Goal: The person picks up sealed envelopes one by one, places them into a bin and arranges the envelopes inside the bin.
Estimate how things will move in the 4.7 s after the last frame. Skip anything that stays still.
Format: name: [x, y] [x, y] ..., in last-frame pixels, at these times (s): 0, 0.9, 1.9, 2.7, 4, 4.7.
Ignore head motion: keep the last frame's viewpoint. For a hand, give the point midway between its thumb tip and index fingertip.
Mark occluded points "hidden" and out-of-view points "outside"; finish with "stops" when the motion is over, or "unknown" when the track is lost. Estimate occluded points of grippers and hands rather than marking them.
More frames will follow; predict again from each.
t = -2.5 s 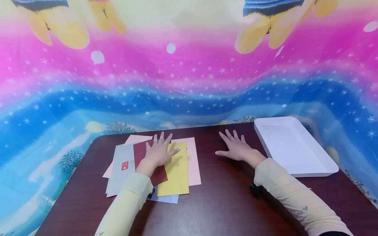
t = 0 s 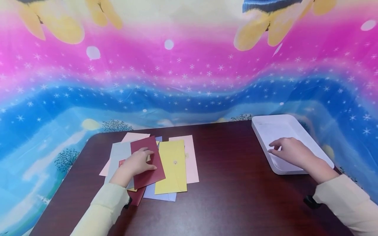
white plastic tray: [290, 143] [290, 143] [276, 146] [269, 146] [250, 148] [241, 149]
left hand: [156, 162] [154, 166] [141, 168] [137, 165] [138, 166] [139, 154]
right hand: [272, 151] [281, 175] [267, 179] [260, 179] [242, 182] [231, 182]

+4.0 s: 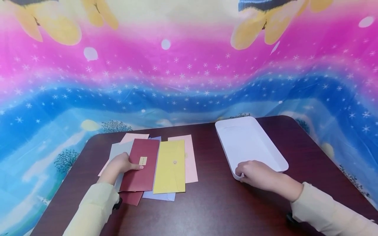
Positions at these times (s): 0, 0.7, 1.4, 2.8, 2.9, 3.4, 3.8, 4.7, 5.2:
white plastic tray: [249, 147] [240, 148] stops
maroon envelope with gold seal: [141, 165] [143, 160] [149, 158] [185, 147] [188, 146] [206, 145] [217, 144] [229, 147] [231, 149]
left hand: [137, 166] [138, 155] [140, 153] [174, 145] [177, 144] [193, 145] [204, 143] [218, 143] [223, 145]
right hand: [241, 181] [230, 181] [229, 181] [260, 145] stops

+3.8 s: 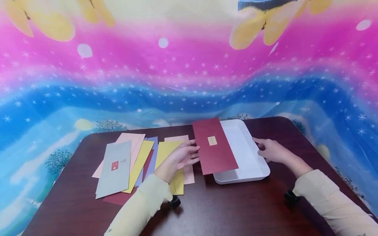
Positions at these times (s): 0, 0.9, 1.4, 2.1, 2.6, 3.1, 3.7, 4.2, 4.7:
maroon envelope with gold seal: [214, 145] [226, 148] [229, 150] [229, 150] [230, 153] stops
left hand: [201, 144] [216, 144] [220, 146] [215, 142] [208, 140] [196, 140] [173, 147] [167, 159] [166, 166]

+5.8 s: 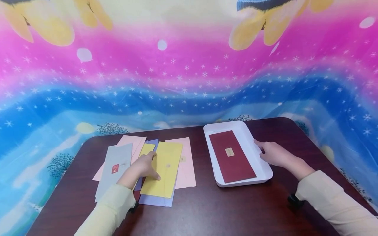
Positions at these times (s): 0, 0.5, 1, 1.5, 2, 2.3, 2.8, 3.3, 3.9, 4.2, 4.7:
yellow envelope with round seal: [163, 169] [164, 168] [163, 167] [163, 167] [164, 164] [164, 164] [165, 163] [171, 160] [179, 158] [187, 157] [199, 155]
left hand: [160, 166] [159, 165] [159, 165] [159, 164] [160, 161] [158, 156] [158, 154] [160, 155] [168, 153] [175, 152] [187, 151]

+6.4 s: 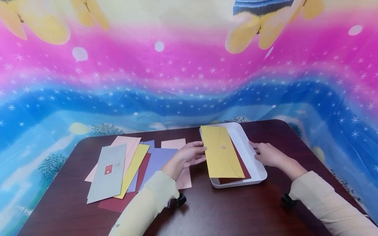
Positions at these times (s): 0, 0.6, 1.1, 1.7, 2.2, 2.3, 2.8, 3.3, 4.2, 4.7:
yellow envelope with round seal: [221, 151] [222, 155] [223, 154] [225, 161] stops
purple envelope with gold seal: [157, 165] [157, 165] [157, 165] [157, 165] [157, 165] [157, 165] [160, 178] [160, 177] [167, 175] [167, 174]
left hand: [208, 146] [214, 148] [212, 146] [200, 147] [180, 153] [175, 154] [157, 167] [156, 174] [167, 165] [163, 164]

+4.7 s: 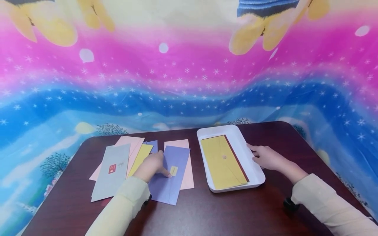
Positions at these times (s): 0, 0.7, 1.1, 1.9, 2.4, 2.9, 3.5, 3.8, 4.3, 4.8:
purple envelope with gold seal: [169, 174] [170, 173] [170, 173] [172, 167] [177, 158] [192, 153] [208, 154] [211, 153] [218, 157] [218, 159]
left hand: [166, 164] [164, 167] [164, 168] [164, 155] [166, 149] [180, 148] [194, 150] [197, 150] [206, 153] [211, 154]

